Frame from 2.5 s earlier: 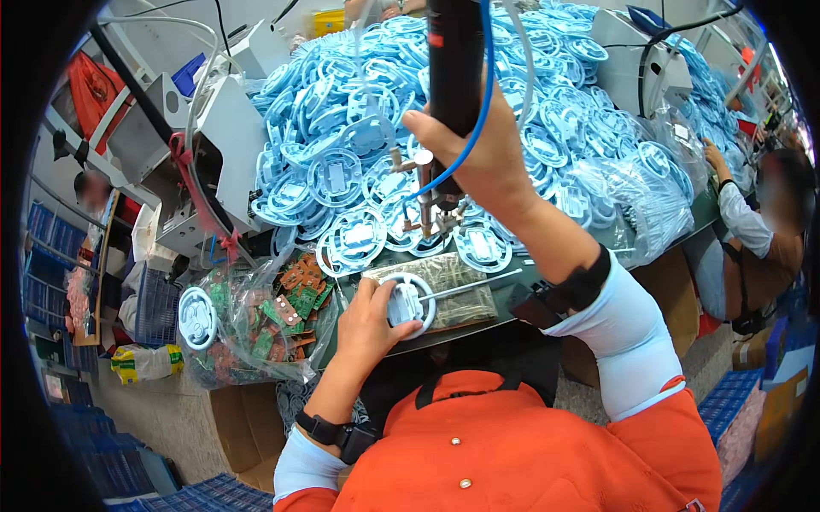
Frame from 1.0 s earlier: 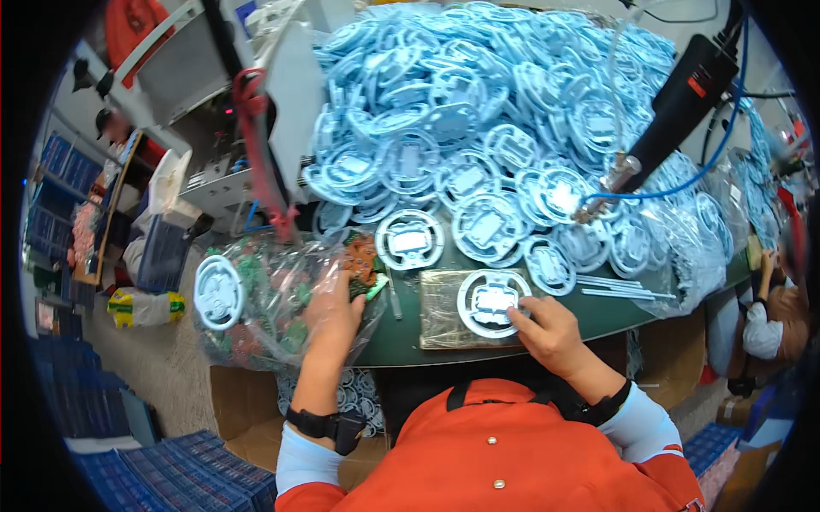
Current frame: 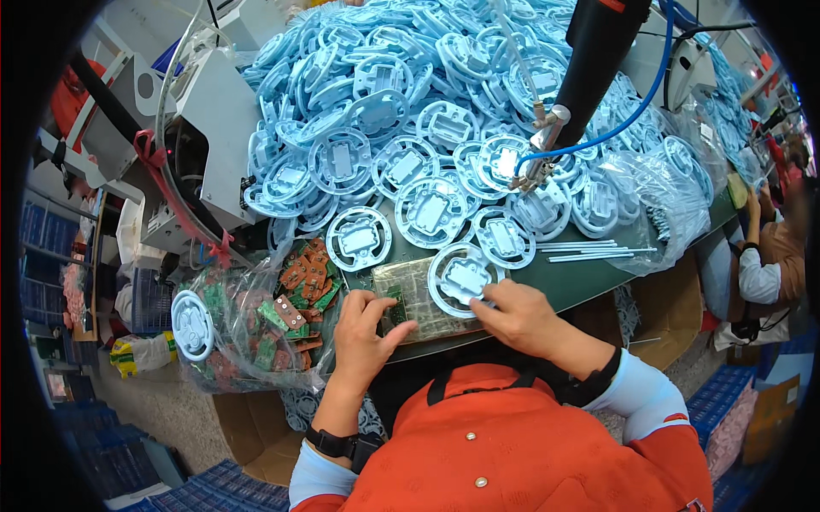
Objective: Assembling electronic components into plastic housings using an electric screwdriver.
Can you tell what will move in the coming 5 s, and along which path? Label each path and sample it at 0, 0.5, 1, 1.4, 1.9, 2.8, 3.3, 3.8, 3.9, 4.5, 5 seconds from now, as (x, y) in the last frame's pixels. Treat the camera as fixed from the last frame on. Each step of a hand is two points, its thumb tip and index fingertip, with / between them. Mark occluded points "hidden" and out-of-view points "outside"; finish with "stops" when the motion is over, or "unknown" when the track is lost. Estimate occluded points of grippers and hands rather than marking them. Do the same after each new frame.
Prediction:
blue round housing base: (465, 279) (462, 287) (444, 291) (439, 294) (442, 293) (342, 314) (441, 298) stops
small brown circuit board: (393, 305) (396, 305) (396, 308) (431, 296) (437, 294) (341, 315) (437, 298) stops
thin blue antenna rod: hidden hidden hidden hidden hidden hidden (634, 250) (587, 271) (554, 279) (503, 285) (505, 284)
left hand: (402, 317)/(393, 300) (389, 319)/(380, 309) (391, 314)/(388, 305) (426, 305)/(427, 294) (434, 304)/(434, 292) (377, 340)/(341, 312) (448, 333)/(435, 294) stops
right hand: (485, 320)/(476, 305) (503, 304)/(488, 285) (485, 307)/(472, 291) (478, 315)/(464, 300) (475, 319)/(463, 300) (445, 221)/(436, 196) (597, 257)/(597, 256) (537, 291)/(531, 279) (518, 292)/(509, 282) (484, 302)/(476, 291) (491, 299)/(489, 291)

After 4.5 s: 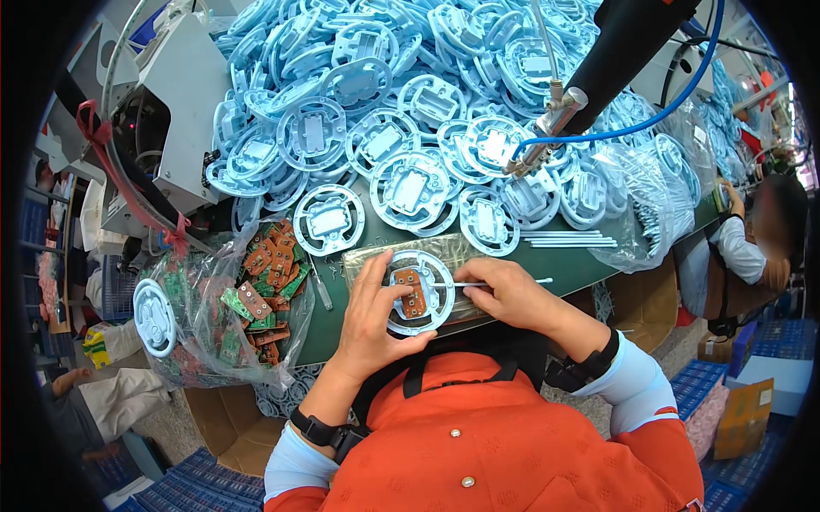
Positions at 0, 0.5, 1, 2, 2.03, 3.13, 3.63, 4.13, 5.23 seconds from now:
black electric screwdriver: (618, 54) (618, 54) (618, 54) (661, 13) (661, 12) (606, 111) (619, 108) (581, 54) (526, 62)
thin blue antenna rod: (493, 283) (495, 280) (496, 276) (493, 293) (492, 294) (478, 295) (483, 296) (459, 327) (458, 290)
right hand: (464, 293)/(455, 280) (471, 289)/(469, 281) (468, 290)/(468, 284) (609, 40)/outside (608, 32)/outside (458, 183)/(484, 43) (464, 193)/(493, 93) (435, 133)/(456, 18) (404, 136)/(420, 50)

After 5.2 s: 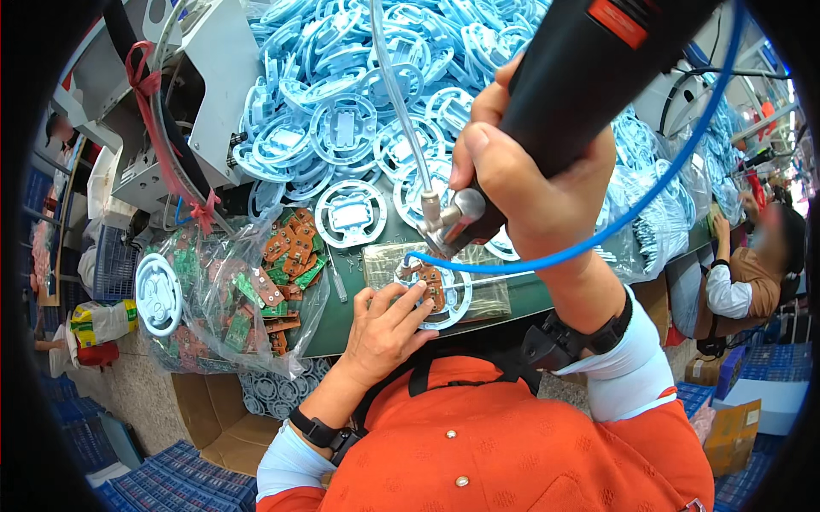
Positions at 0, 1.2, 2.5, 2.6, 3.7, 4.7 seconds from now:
black electric screwdriver: (570, 90) (642, 162) (648, 159) (647, 158) (660, 70) (660, 70)
thin blue antenna rod: (489, 279) hidden hidden hidden (535, 276) hidden
blue round housing base: (425, 195) (425, 195) (425, 195) (425, 195) (425, 195) (392, 207)
left hand: (426, 337)/(430, 305) (436, 323)/(430, 286) (442, 318)/(432, 282) (442, 318)/(432, 283) (418, 304)/(402, 269) (411, 293)/(394, 258)
right hand: (471, 134)/(490, 66) (522, 204)/(549, 115) (533, 198)/(565, 113) (532, 198)/(564, 116) (566, 191)/(605, 141) (433, 236)/(431, 220)

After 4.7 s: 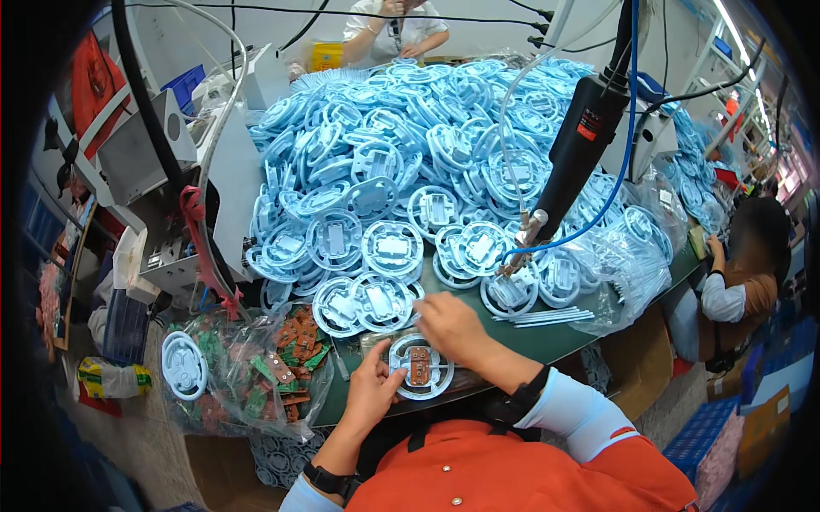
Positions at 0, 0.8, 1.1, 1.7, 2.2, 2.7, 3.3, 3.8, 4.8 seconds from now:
blue round housing base: (419, 366) (423, 341) (424, 350) (419, 349) (401, 342) (391, 340) (422, 345) (398, 347) (398, 341)
small brown circuit board: (419, 366) (421, 340) (423, 351) (419, 352) (401, 342) (391, 340) (420, 344) hidden hidden
thin blue antenna rod: hidden hidden hidden hidden (477, 341) (462, 337) (495, 341) (476, 347) (474, 344)
left hand: (405, 371)/(389, 342) (404, 346)/(393, 328) (408, 356)/(402, 341) (404, 353)/(392, 326) (385, 348)/(374, 322) (374, 343)/(364, 320) (470, 342)/(487, 320) (451, 335)/(453, 317) (440, 347)/(441, 315)
right hand: (419, 322)/(416, 309) (395, 290)/(391, 257) (360, 328)/(343, 286) (402, 333)/(399, 298) (572, 328)/(579, 327) (556, 328)/(570, 314) (514, 298)/(530, 267) (499, 274)/(506, 249) (520, 179)/(525, 157)

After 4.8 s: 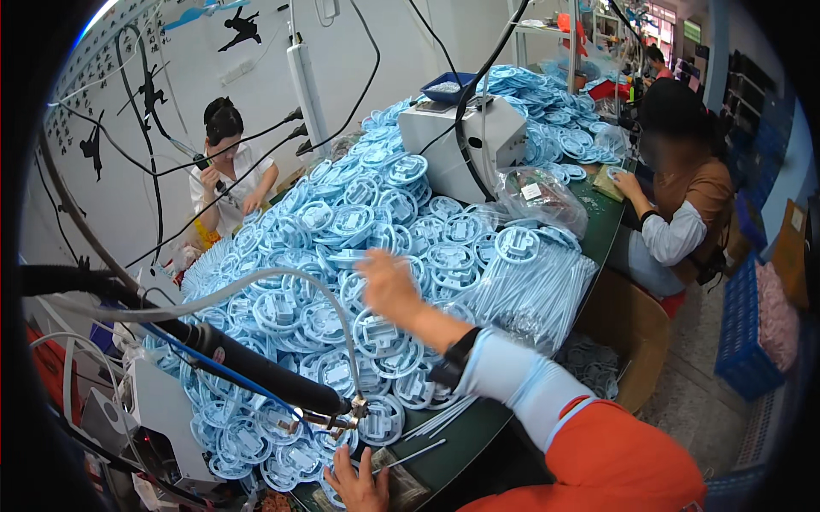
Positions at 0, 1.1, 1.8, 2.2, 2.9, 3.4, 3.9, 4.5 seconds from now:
black electric screwdriver: (256, 371) (256, 371) (256, 371) (256, 371) (256, 371) (256, 371) (261, 375) (199, 470)
blue round housing base: (343, 484) (374, 489) (378, 488) (380, 493) (380, 494) (380, 496) (361, 490) (358, 503)
thin blue antenna rod: (413, 456) hidden hidden hidden (424, 455) (418, 461) (388, 452) (406, 486)
blue steering wheel cover: (352, 259) (387, 490) (377, 465) (372, 494) (373, 495) (379, 493) (357, 485) (359, 504)
left hand: (384, 471)/(367, 449) (358, 500)/(349, 485) (356, 499)/(360, 488) (356, 500)/(360, 485) (357, 504)/(360, 486) (361, 497)/(366, 488) (349, 504)/(339, 498) (356, 505)/(340, 497)
right hand: (366, 294)/(358, 271) (379, 492)/(364, 487) (408, 491)/(351, 447) (407, 505)/(343, 479) (407, 508)/(344, 479) (409, 510)/(349, 481) (323, 379)/(314, 341) (231, 449)/(214, 403)

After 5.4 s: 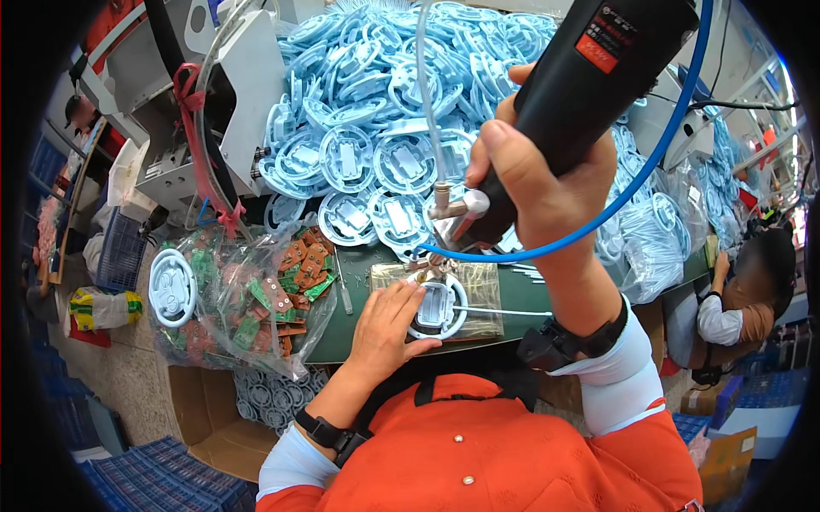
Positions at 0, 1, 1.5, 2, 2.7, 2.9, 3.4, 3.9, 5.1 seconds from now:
black electric screwdriver: (570, 102) (613, 119) (581, 137) (639, 158) (459, 151) (464, 165) (564, 240) (535, 221) (666, 187)
thin blue antenna rod: (505, 311) (502, 304) (503, 303) (500, 305) (480, 304) (476, 303) hidden hidden (495, 296)
left hand: (434, 343)/(422, 291) (435, 342)/(419, 288) (434, 342)/(410, 275) (435, 338)/(404, 268) (438, 338)/(406, 290) (438, 338)/(411, 286) (438, 328)/(429, 287) (437, 331)/(423, 285) (448, 326)/(458, 295)
right hand: (491, 125)/(512, 71) (523, 137)/(543, 84) (509, 153)/(527, 109) (546, 151)/(558, 93) (387, 189)/(420, 140) (385, 203)/(427, 147) (448, 256)/(480, 173) (428, 264)/(451, 194) (594, 158)/(616, 110)

